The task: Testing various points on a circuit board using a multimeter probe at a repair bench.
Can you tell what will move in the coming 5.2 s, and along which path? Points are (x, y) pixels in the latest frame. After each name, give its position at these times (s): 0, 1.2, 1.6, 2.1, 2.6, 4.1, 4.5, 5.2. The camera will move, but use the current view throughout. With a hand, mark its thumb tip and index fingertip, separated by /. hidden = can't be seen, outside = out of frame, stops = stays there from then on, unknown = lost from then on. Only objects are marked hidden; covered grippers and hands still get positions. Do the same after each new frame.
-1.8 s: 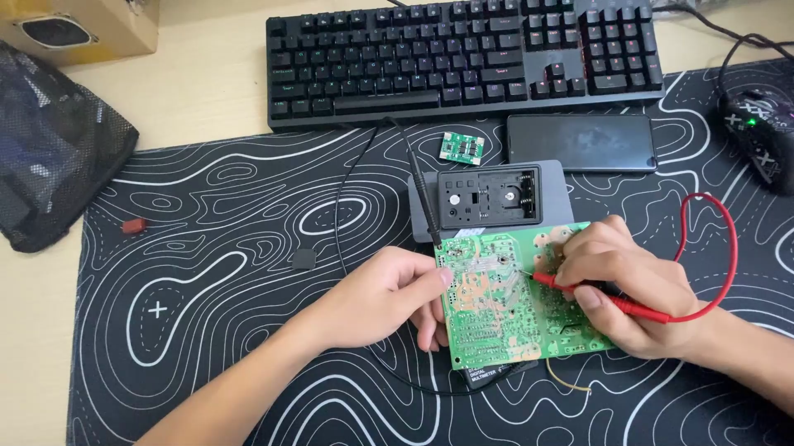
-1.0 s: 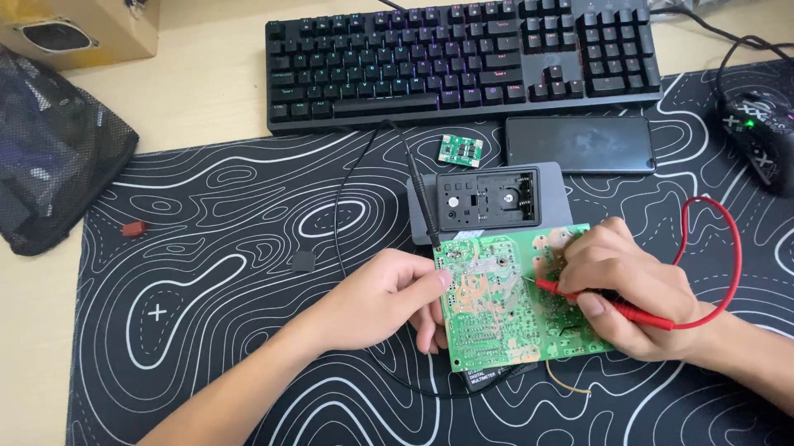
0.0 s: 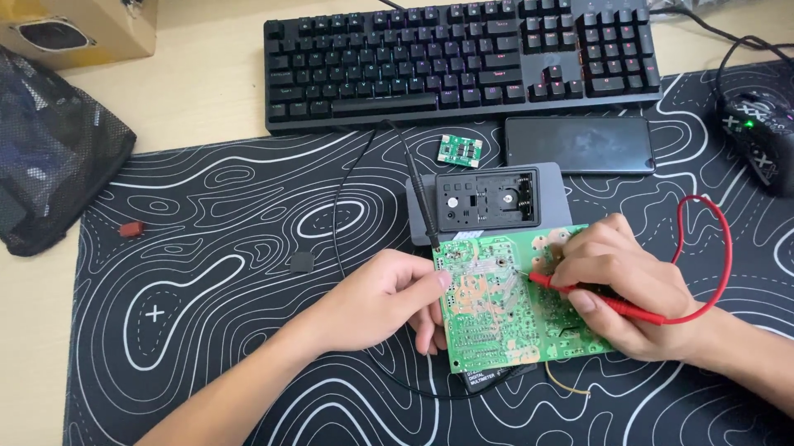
red multimeter probe: (595, 299) (596, 297) (599, 295) (596, 297) (592, 296) (598, 287) stops
right hand: (580, 293)/(560, 285) (578, 293)/(559, 283) (583, 291)/(564, 278) (575, 292)/(557, 280) (574, 292)/(553, 281) (585, 284)/(565, 275) (580, 281)/(561, 270) (580, 284)/(554, 268)

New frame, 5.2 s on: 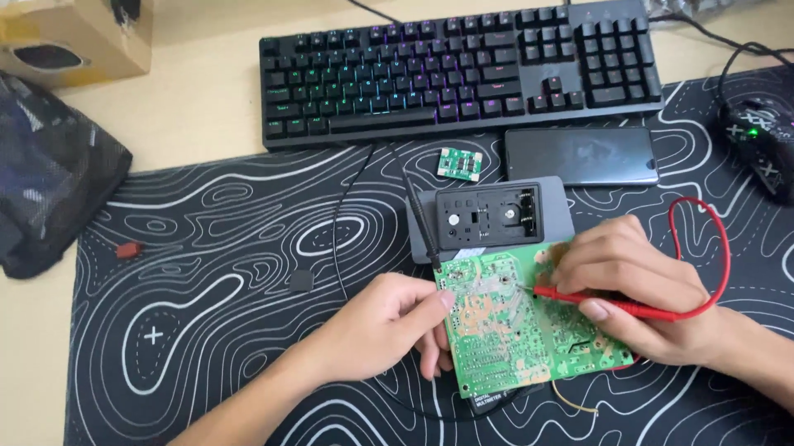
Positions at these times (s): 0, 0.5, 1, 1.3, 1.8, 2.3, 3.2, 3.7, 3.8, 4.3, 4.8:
red multimeter probe: (603, 304) (600, 289) (605, 305) (608, 311) (602, 308) (598, 303) (608, 322) (600, 311) (599, 311) (593, 312) (586, 315)
right hand: (585, 304)/(558, 287) (585, 295)/(557, 270) (591, 304)/(549, 286) (595, 308)/(552, 289) (580, 302)/(548, 279) (580, 295)/(548, 272) (592, 316)/(548, 298) (583, 302)/(547, 284) (581, 304)/(547, 285) (572, 307)/(538, 288) (568, 317)/(528, 293)

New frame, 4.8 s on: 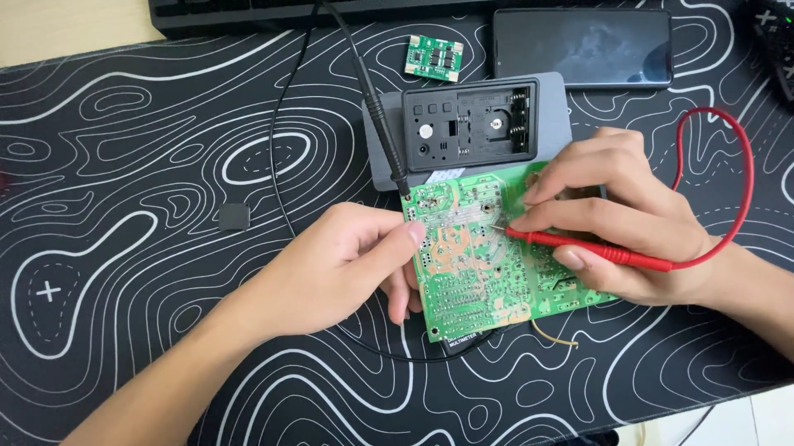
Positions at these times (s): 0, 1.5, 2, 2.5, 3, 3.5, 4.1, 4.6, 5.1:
red multimeter probe: (587, 248) (565, 257) (566, 252) (558, 250) (563, 254) (555, 246) (559, 252) (569, 260) (570, 253)
right hand: (566, 251)/(517, 223) (542, 260)/(498, 227) (543, 252)/(501, 220) (533, 244)/(493, 213) (535, 246)/(496, 223) (528, 241)/(490, 211) (532, 245)/(494, 217) (542, 258)/(503, 232) (540, 256)/(508, 231)

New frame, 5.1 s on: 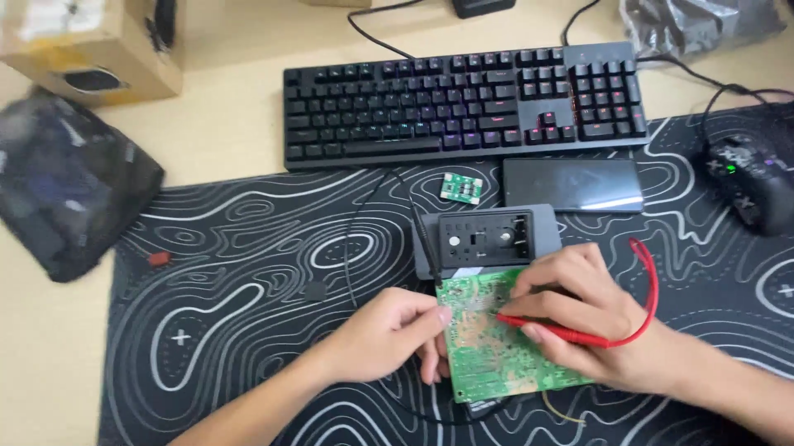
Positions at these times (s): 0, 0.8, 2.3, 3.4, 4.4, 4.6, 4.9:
red multimeter probe: (552, 330) (559, 331) (565, 302) (544, 314) (541, 309) (540, 309) (551, 309)
left hand: (453, 313)/(441, 356) (454, 317)/(437, 359) (456, 318)/(433, 362) (453, 327)/(420, 352) (452, 299)/(443, 337) (452, 301)/(439, 338) (452, 300)/(435, 338)
right hand: (530, 330)/(509, 311) (539, 328)/(515, 312) (534, 319)/(525, 300) (517, 322)/(506, 307) (514, 318)/(502, 304) (514, 318)/(503, 304) (525, 317)/(513, 309)

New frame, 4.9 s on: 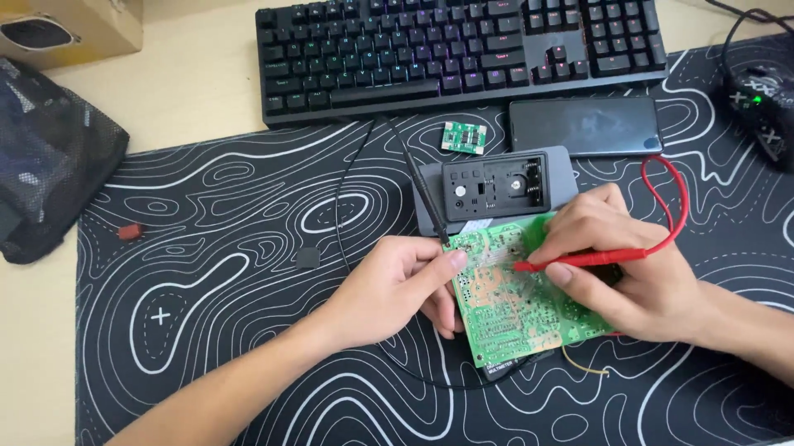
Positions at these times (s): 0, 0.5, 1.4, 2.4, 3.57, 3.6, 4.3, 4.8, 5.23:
red multimeter probe: (579, 260) (615, 235) (648, 205) (645, 224) (635, 255) (635, 255) (636, 262) (636, 245) (639, 236)
left hand: (465, 258)/(448, 300) (464, 261)/(446, 301) (456, 268)/(447, 308) stops
right hand: (550, 271)/(536, 263) (583, 248)/(565, 251) (614, 214)/(598, 215) (604, 229)/(598, 227) (589, 262)/(584, 262) (589, 262)/(583, 263) (591, 269)/(586, 269) (592, 252)/(583, 251) (594, 241)/(586, 241)

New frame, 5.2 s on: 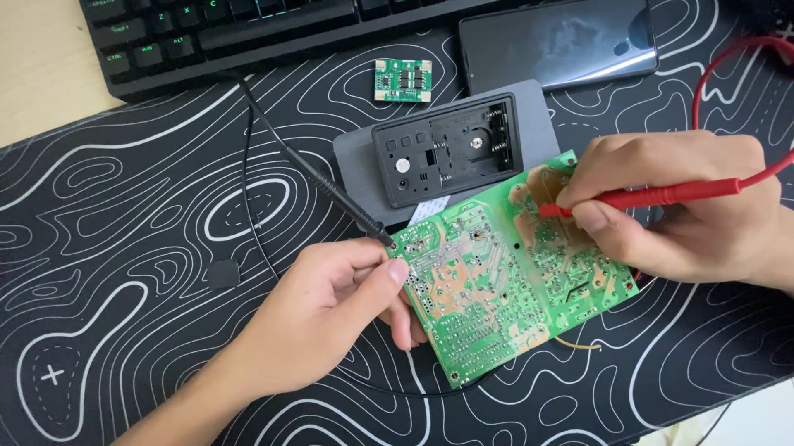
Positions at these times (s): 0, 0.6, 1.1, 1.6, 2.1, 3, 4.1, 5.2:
red multimeter probe: (639, 198) (630, 174) (659, 129) (659, 146) (659, 153) (653, 177) (630, 187) (623, 256)
right hand: (580, 210)/(569, 208) (572, 187)/(561, 174) (594, 144)/(593, 147) (599, 162)/(595, 170) (609, 167)/(606, 181) (613, 183)/(605, 204) (590, 199)/(580, 210) (572, 265)/(565, 263)

